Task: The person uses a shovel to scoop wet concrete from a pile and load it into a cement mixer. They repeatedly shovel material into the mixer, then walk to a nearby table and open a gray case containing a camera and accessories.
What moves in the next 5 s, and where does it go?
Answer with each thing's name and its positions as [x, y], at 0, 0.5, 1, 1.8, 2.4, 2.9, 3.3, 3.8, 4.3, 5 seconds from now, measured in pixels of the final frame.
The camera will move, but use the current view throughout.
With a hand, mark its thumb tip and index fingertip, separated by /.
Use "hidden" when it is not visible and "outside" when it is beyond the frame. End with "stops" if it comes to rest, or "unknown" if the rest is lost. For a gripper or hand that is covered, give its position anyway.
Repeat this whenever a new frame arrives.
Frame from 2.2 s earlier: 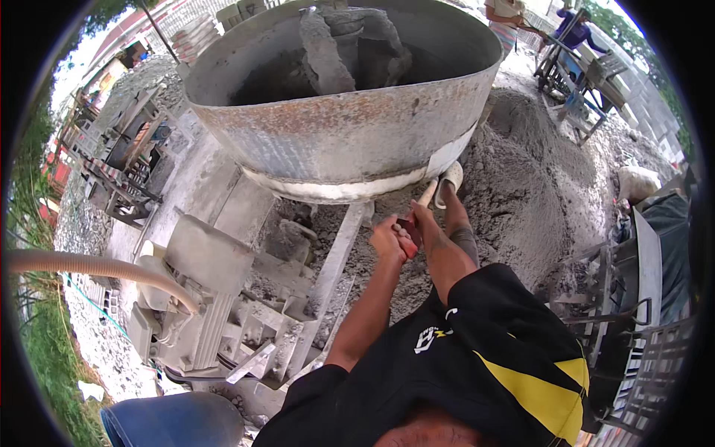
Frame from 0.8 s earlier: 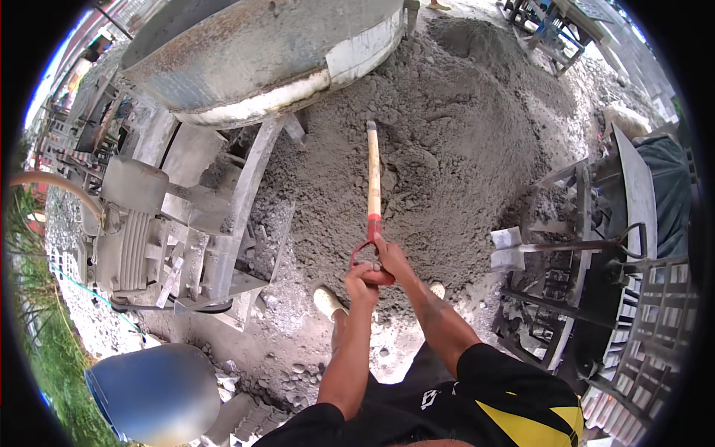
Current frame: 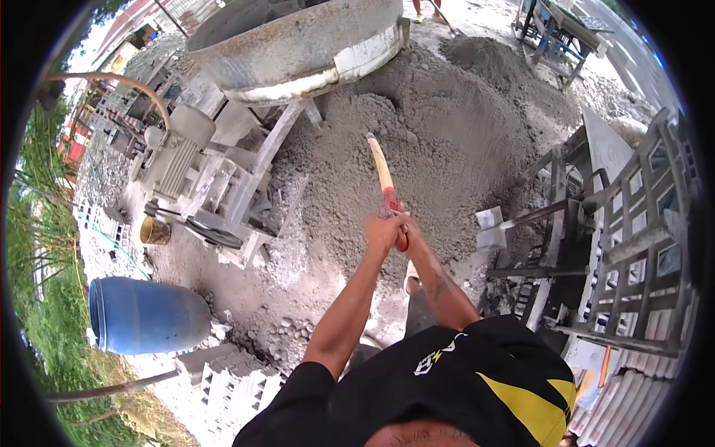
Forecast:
wooden shovel with red D-handle: [383, 170] [378, 238] [339, 204] [304, 99] [320, 85] [319, 99] [337, 116] [344, 139] [375, 192] [318, 263]
left hand: [404, 215]/[401, 220] [411, 325]/[404, 319] [346, 336]/[332, 330] [284, 116]/[284, 122] [295, 91]/[295, 98] [298, 121]/[298, 124] [329, 154]/[330, 155] [340, 163]/[339, 170] [408, 249]/[400, 256] [370, 363]/[360, 353]
right hand: [407, 210]/[387, 216] [399, 294]/[374, 291] [349, 200]/[329, 210] [306, 116]/[299, 124] [324, 99]/[322, 114] [317, 115]/[315, 130] [344, 141]/[344, 159] [359, 162]/[350, 170] [394, 239]/[380, 238] [362, 283]/[324, 290]

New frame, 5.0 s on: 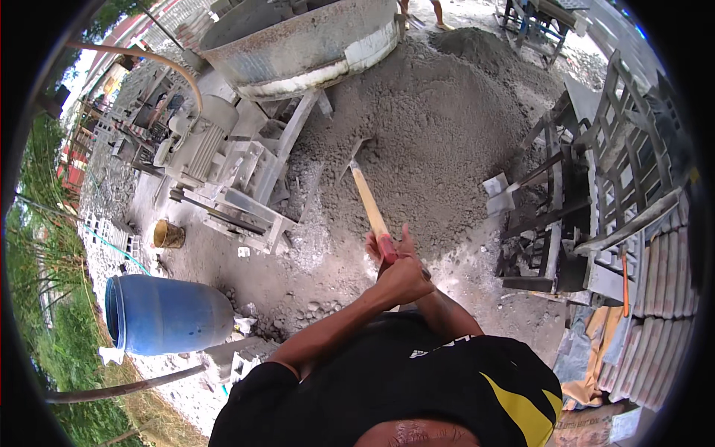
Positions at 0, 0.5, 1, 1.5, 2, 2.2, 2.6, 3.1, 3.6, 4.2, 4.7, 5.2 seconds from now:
wooden shovel with red D-handle: [370, 203] [316, 151] [333, 74] [328, 62] [325, 79] [334, 88] [352, 111] [370, 112] [416, 140] [378, 197] [351, 201] [343, 144]
left hand: [428, 286]/[417, 281] [273, 213]/[271, 221] [316, 81]/[315, 85] [311, 67]/[311, 74] [303, 97]/[306, 99] [315, 113]/[316, 113] [340, 148]/[339, 150] [356, 133]/[354, 140] [441, 206]/[432, 204] [398, 304]/[392, 299] [349, 346]/[341, 348] [308, 241]/[308, 252]
right hand: [407, 224]/[372, 235] [316, 159]/[317, 166] [336, 87]/[328, 93] [329, 74]/[322, 83] [325, 99]/[323, 112] [351, 124]/[346, 140] [353, 131]/[357, 141] [362, 125]/[363, 130] [403, 159]/[401, 161] [378, 211]/[367, 215] [340, 189]/[342, 201] [329, 148]/[326, 157]

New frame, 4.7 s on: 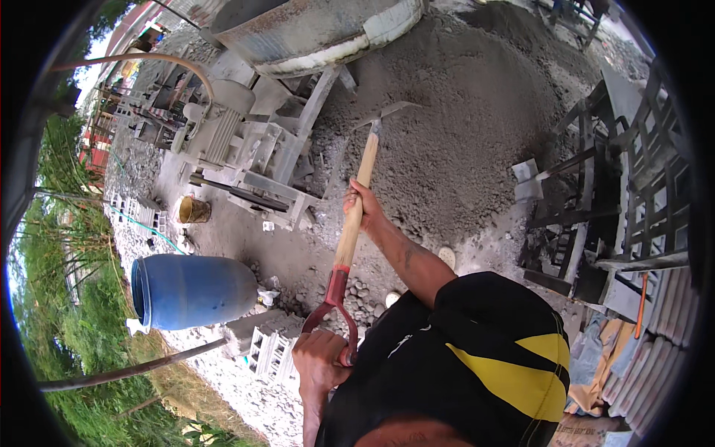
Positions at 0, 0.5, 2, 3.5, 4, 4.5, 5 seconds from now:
wooden shovel with red D-handle: [359, 196] [351, 134] [348, 50] [430, 93] [451, 129] [443, 186] [416, 163]
left hand: [348, 347]/[339, 349] [307, 248]/[309, 257] [326, 62]/[324, 64] [459, 139]/[455, 139] [485, 214]/[481, 215] [453, 300]/[453, 298] [415, 288]/[414, 284]
right hand: [352, 177]/[355, 190] [340, 134]/[338, 142] [347, 61]/[342, 71] [457, 123]/[442, 135] [475, 188]/[457, 185] [444, 257]/[436, 255] [435, 177]/[405, 175]

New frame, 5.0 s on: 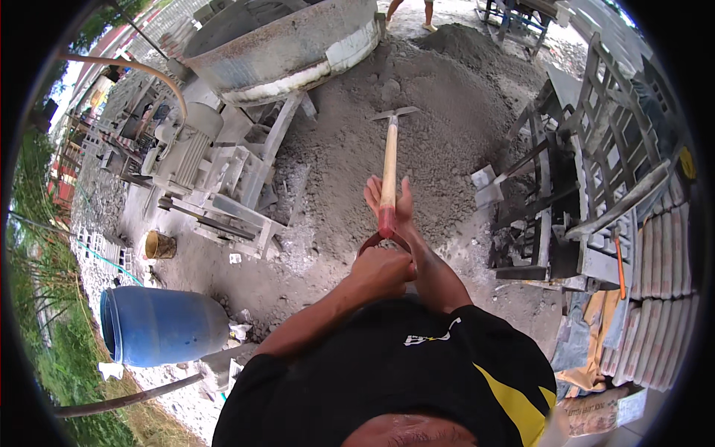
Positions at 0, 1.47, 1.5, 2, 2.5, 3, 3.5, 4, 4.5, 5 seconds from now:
wooden shovel with red D-handle: [390, 162] [342, 79] [340, 84] [340, 89] [356, 113] [372, 113] [384, 129] [371, 160] [342, 146] [411, 92]
left hand: [401, 276]/[399, 273] [303, 75]/[301, 78] [304, 79]/[302, 82] [304, 88]/[304, 89] [333, 145]/[332, 145] [373, 132]/[371, 132] [414, 183]/[412, 184] [410, 261]/[403, 260] [334, 253]/[332, 242] [432, 46]/[426, 35]
right hand: [406, 179]/[378, 179] [324, 75]/[323, 80] [324, 75]/[321, 82] [320, 86]/[322, 99] [341, 132]/[343, 145] [378, 131]/[371, 141] [415, 178]/[400, 175] [393, 234]/[368, 231] [347, 149]/[325, 159] [434, 93]/[414, 100]

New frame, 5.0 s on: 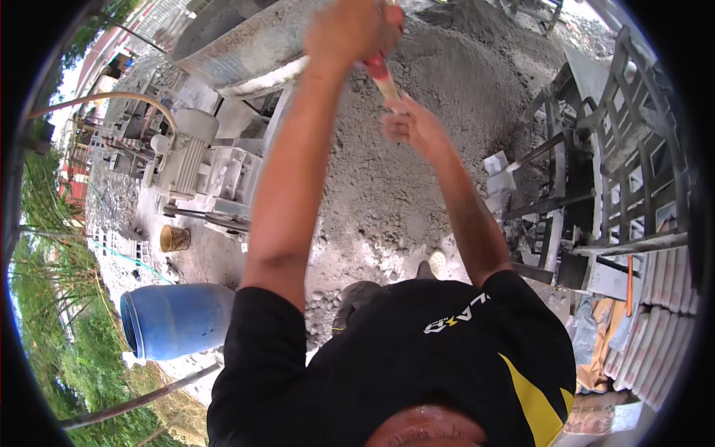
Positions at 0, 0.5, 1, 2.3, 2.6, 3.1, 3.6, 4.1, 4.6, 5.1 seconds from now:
wooden shovel with red D-handle: [388, 89] [396, 131] [396, 131] [408, 106] [410, 103] [401, 76] [409, 99] [414, 119] stops
gray lump of concrete: hidden hidden hidden [395, 75] [378, 71] [388, 100] [337, 143] [306, 271] [335, 356] outside
left hand: [392, 47]/[385, 33] [390, 205]/[392, 189] [307, 218]/[306, 218] [400, 83]/[396, 76] [382, 75]/[376, 72] [387, 99]/[383, 102] [340, 132]/[326, 141] [296, 266]/[303, 272] [331, 364]/[339, 357] [268, 427]/[278, 423]
right hand: [407, 96]/[386, 105] [438, 136]/[443, 130] [347, 70]/[357, 61] [452, 74]/[457, 81] [455, 81]/[462, 86] [444, 54]/[446, 61] [411, 62]/[415, 61] [454, 251]/[459, 247] [408, 213]/[403, 211] [323, 277]/[322, 269]

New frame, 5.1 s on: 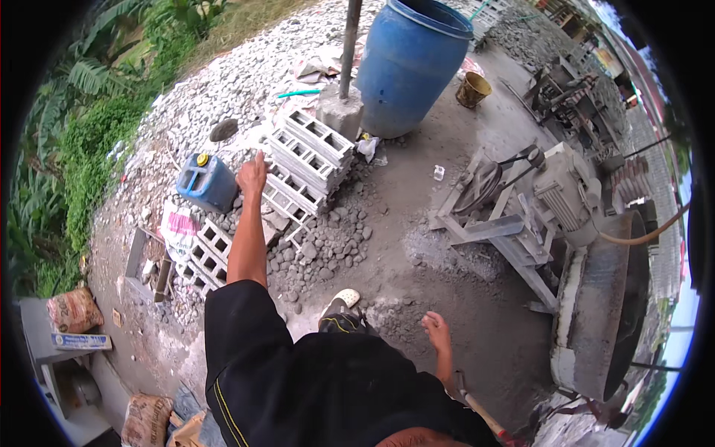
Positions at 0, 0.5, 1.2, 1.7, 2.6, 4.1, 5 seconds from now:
wooden shovel with red D-handle: [483, 415] [483, 415] [483, 415] [483, 415] [467, 390] [490, 311] [474, 321]
left hand: [265, 155]/[263, 164] [406, 308]/[416, 305] [381, 336]/[387, 332] outside [474, 416]/[482, 411] [519, 324]/[524, 324] [504, 348]/[511, 337]
right hand: [425, 319]/[428, 313] [380, 378]/[377, 378] [352, 415]/[348, 411] [376, 414]/[369, 412] outside outside outside

